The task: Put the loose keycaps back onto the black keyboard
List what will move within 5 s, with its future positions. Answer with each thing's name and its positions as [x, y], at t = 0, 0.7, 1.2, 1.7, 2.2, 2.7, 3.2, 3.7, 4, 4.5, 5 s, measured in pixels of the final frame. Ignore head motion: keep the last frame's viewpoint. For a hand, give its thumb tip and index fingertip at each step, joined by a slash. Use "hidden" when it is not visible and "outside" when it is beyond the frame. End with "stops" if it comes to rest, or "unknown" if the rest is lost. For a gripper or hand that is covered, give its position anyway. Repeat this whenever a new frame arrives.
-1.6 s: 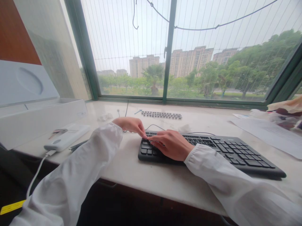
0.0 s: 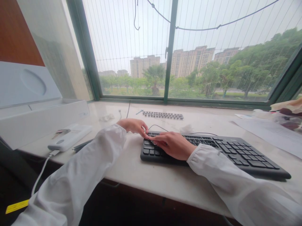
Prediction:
left hand: [150, 140]/[147, 136] [151, 138]/[146, 139] [150, 138]/[145, 139] [150, 138]/[145, 139] [150, 138]/[145, 139] [150, 138]/[145, 139] [148, 140]/[142, 129] stops

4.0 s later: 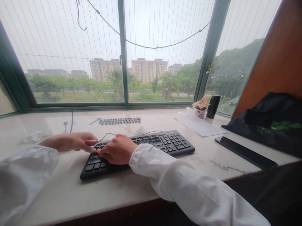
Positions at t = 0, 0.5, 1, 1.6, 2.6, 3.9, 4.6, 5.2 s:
left hand: [95, 152]/[88, 143] [95, 153]/[87, 144] [95, 152]/[86, 144] [94, 154]/[88, 144] [93, 154]/[89, 142] [93, 155]/[97, 152] stops

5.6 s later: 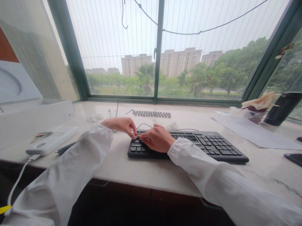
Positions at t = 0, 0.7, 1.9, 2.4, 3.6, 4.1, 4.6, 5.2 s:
left hand: [135, 140]/[134, 137] [138, 138]/[132, 131] [136, 138]/[130, 129] [138, 137]/[130, 129] [136, 141]/[130, 130] [138, 131]/[128, 125] [129, 121]/[127, 121] [135, 115]/[135, 113]
right hand: [141, 138]/[140, 139] [140, 141]/[143, 142] [137, 142]/[146, 142] [138, 142]/[145, 142] [138, 140]/[147, 143] [141, 132]/[147, 135] [152, 130]/[156, 129] [156, 125]/[160, 126]

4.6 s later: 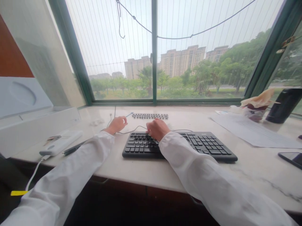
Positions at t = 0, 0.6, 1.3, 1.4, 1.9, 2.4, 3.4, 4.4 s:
small black keycap: [134, 117] [134, 117] [136, 118] [138, 126] [136, 139] stops
left hand: [128, 124]/[126, 124] [134, 118]/[135, 116] [136, 120]/[136, 118] [136, 127]/[137, 125] [134, 141]/[135, 138] stops
right hand: [147, 132]/[151, 131] [150, 127]/[154, 128] [149, 128]/[154, 130] [148, 129]/[153, 131] [140, 136]/[145, 136] [140, 140]/[140, 136] [142, 138]/[141, 140] [144, 138]/[144, 142]

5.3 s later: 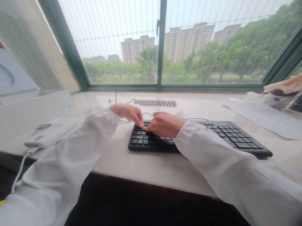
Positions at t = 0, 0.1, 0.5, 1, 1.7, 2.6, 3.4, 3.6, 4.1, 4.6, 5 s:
left hand: [143, 128]/[140, 127] [143, 128]/[140, 128] [143, 129]/[142, 128] [142, 131]/[144, 128] [142, 130]/[142, 128] [141, 130]/[143, 127] [142, 131]/[141, 128] [142, 130]/[141, 128] [141, 130]/[142, 127] [139, 121]/[139, 119] [133, 111]/[132, 111]
right hand: [153, 129]/[151, 132] [154, 129]/[151, 132] [152, 129]/[147, 133] [155, 129]/[145, 132] [144, 128]/[147, 129] [143, 130]/[147, 132] [142, 130]/[147, 132] [142, 130]/[147, 131] [143, 130]/[147, 131] [151, 117]/[152, 118] [151, 116]/[159, 122]

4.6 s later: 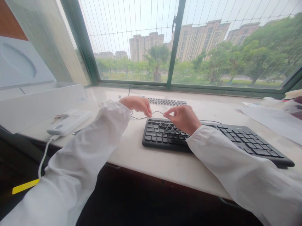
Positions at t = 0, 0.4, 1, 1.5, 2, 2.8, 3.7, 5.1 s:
small black keycap: hidden hidden [147, 101] [151, 101] [155, 99] [159, 120] [160, 125] [160, 126]
left hand: [151, 118]/[150, 116] [144, 108]/[142, 108] [149, 106]/[144, 105] [152, 102]/[149, 102] [154, 100]/[153, 98] [160, 123]/[159, 119] [159, 127]/[160, 126] [159, 128]/[159, 125]
right hand: [164, 115]/[164, 117] [164, 114]/[170, 121] [174, 113]/[177, 117] [173, 114]/[175, 117] [174, 112]/[176, 116] [161, 120]/[162, 119] [161, 128]/[162, 128] [161, 128]/[162, 128]

